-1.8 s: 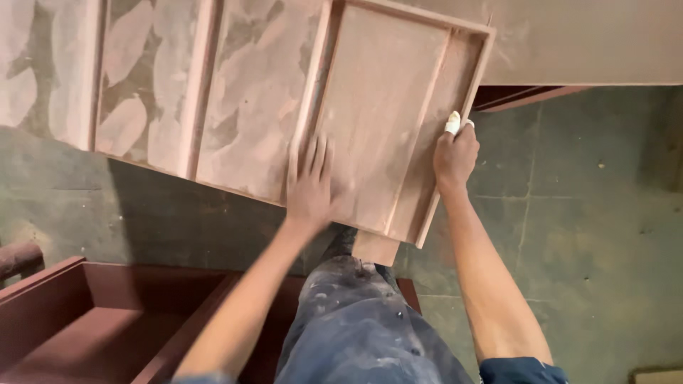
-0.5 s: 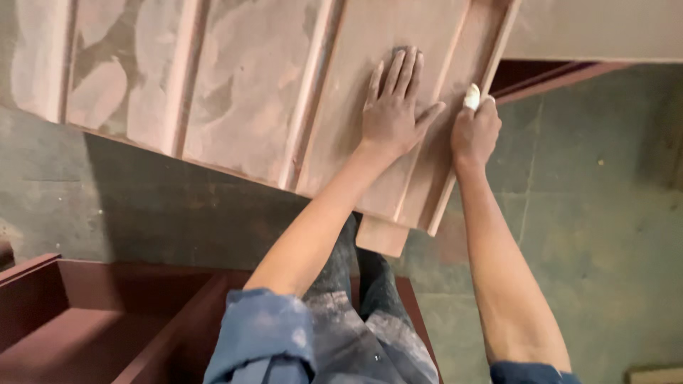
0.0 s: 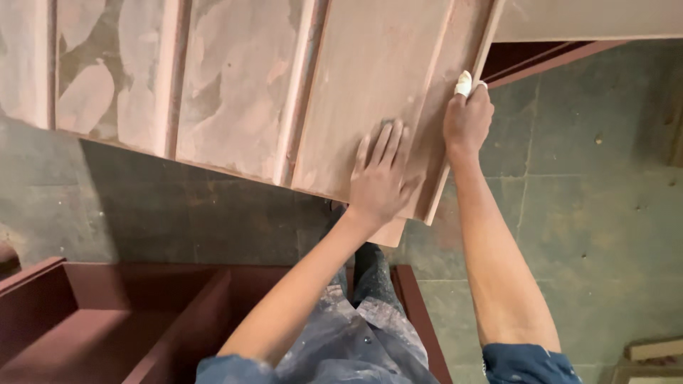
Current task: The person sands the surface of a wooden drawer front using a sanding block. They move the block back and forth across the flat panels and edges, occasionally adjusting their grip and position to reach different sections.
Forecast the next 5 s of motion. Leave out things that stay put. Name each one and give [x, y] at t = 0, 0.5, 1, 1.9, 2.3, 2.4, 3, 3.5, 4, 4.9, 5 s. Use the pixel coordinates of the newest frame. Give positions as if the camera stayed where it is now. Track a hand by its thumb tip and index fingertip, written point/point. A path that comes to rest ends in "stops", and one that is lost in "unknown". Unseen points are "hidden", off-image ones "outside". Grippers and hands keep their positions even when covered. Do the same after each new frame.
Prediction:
small grey piece of sandpaper: [388, 125] [396, 184] [410, 236] [403, 223] [414, 217] [412, 213] [356, 201] [420, 209] [388, 210] [397, 222] [394, 217]
left hand: [423, 165]/[409, 117] [406, 223]/[411, 187] [343, 245]/[362, 220] [310, 188]/[320, 155] [303, 176]/[315, 147] [302, 175]/[314, 144] [330, 176]/[348, 153] [350, 175]/[375, 156] [350, 172]/[376, 152] [346, 180]/[373, 159] [346, 182]/[372, 160]
right hand: [465, 77]/[464, 93] [465, 104]/[485, 89] [379, 273]/[386, 237] [364, 237]/[395, 211] [367, 232]/[400, 205] [363, 225]/[396, 197] [331, 224]/[358, 193] [373, 213]/[414, 199] [363, 217]/[399, 199] [366, 221]/[407, 207] [362, 222]/[404, 206]

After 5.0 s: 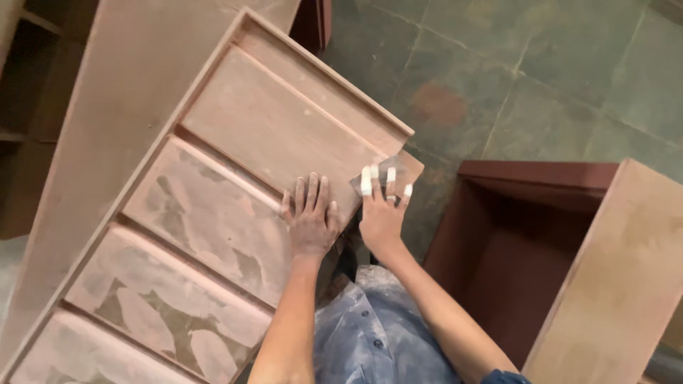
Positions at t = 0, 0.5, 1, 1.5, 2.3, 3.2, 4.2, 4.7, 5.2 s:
small grey piece of sandpaper: [378, 175] [387, 149] [373, 183] [388, 151] [368, 185] [383, 147] [336, 197] [330, 196] [353, 183]
left hand: [334, 204]/[325, 178] [334, 202]/[323, 176] [334, 201]/[321, 174] [335, 203]/[321, 176] [338, 206]/[324, 180] [325, 202]/[318, 180] [289, 210]/[264, 196] stops
right hand: [372, 201]/[371, 165] [371, 179]/[375, 148] [363, 201]/[366, 166] [375, 191]/[377, 151] [358, 206]/[363, 171] [378, 188]/[363, 161] [343, 222]/[320, 200] [345, 225]/[319, 206] [363, 208]/[337, 185]

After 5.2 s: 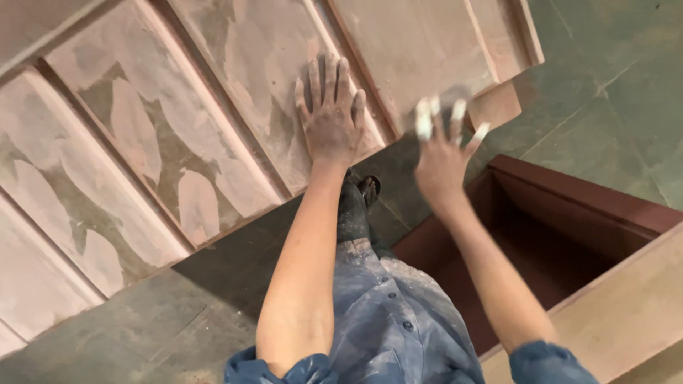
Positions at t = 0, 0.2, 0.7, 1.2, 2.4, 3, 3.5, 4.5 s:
small grey piece of sandpaper: [441, 109] [412, 120] [454, 99] [458, 87] [413, 116] [469, 74] [399, 86] [370, 21]
left hand: [360, 94]/[340, 61] [360, 91]/[341, 57] [359, 89]/[339, 55] [360, 84]/[340, 50] [361, 82]/[342, 47] [360, 79]/[340, 43] [357, 81]/[337, 45] [343, 76]/[320, 39]
right hand: [430, 143]/[423, 101] [413, 153]/[406, 112] [436, 141]/[434, 96] [445, 122]/[435, 79] [412, 149]/[412, 106] [447, 120]/[464, 67] [398, 143]/[387, 85] [349, 67]/[345, 23]

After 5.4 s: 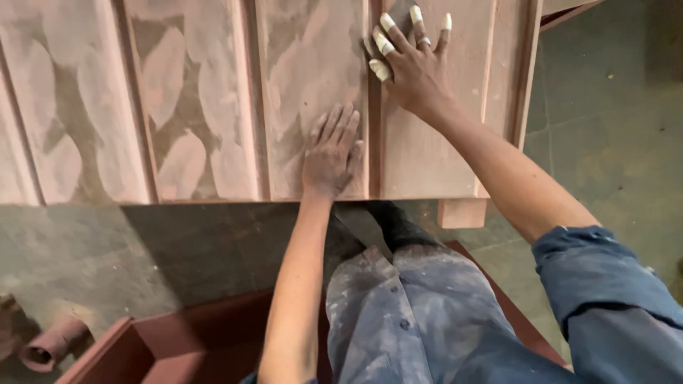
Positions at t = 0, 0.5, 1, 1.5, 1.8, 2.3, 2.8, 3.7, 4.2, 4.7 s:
small grey piece of sandpaper: [393, 30] [395, 86] [398, 127] [396, 2] [390, 4] [390, 4] [444, 115] [446, 148] [449, 139] [447, 137]
left hand: [359, 142]/[354, 113] [360, 140]/[354, 112] [362, 138]/[354, 108] [361, 138]/[349, 106] [359, 142]/[348, 109] [355, 148]/[348, 117] [353, 147]/[354, 117] [394, 98]/[374, 62] [408, 71]/[386, 35] [401, 146]/[385, 112]
right hand: [372, 74]/[371, 46] [377, 121]/[372, 92] [372, 160]/[381, 128] [363, 30]/[380, 1] [360, 73]/[374, 49] [412, 24]/[434, 3] [472, 117]/[494, 95] [464, 143]/[474, 128] [465, 146]/[473, 123] [460, 143]/[472, 112]

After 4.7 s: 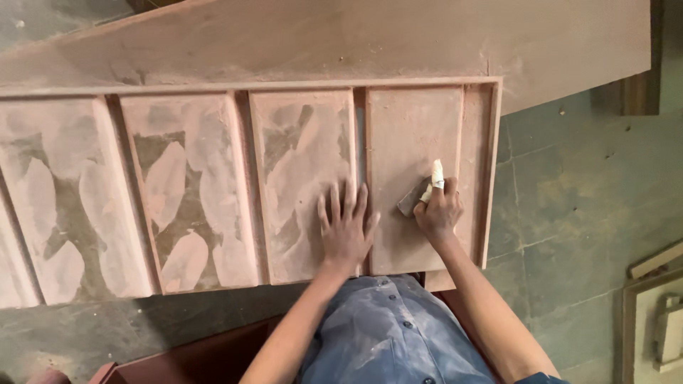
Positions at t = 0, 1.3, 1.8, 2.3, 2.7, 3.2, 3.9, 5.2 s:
small grey piece of sandpaper: [416, 197] [426, 180] [437, 216] [448, 254] [458, 286] [467, 272] [459, 94] [472, 211]
left hand: [377, 211]/[362, 181] [411, 243]/[394, 212] unknown
right hand: [427, 202]/[435, 176] [451, 186]/[453, 174] unknown

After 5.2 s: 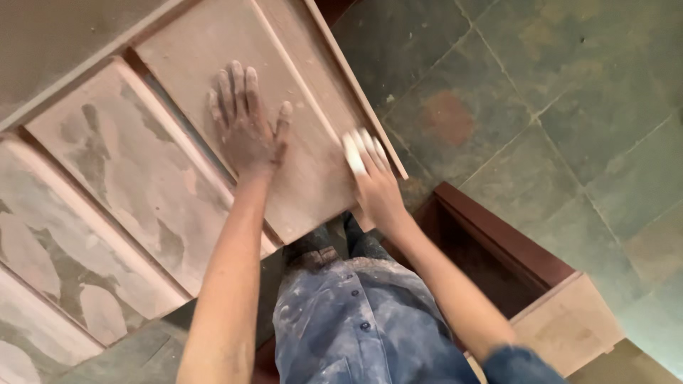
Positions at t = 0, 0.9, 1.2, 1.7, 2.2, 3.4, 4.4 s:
small grey piece of sandpaper: [356, 153] [368, 156] [385, 174] [415, 204] [271, 35] hidden [270, 80]
left hand: [286, 105]/[248, 70] [278, 108]/[250, 72] [352, 140]/[335, 102] [412, 209]/[414, 192] [286, 68]/[295, 59] [337, 211]/[346, 198] [285, 85]/[263, 83]
right hand: [363, 179]/[349, 142] [373, 186]/[365, 159] [465, 273]/[457, 258] [433, 228]/[444, 200] [448, 297]/[463, 277] [423, 341]/[435, 322] [541, 216]/[531, 191]

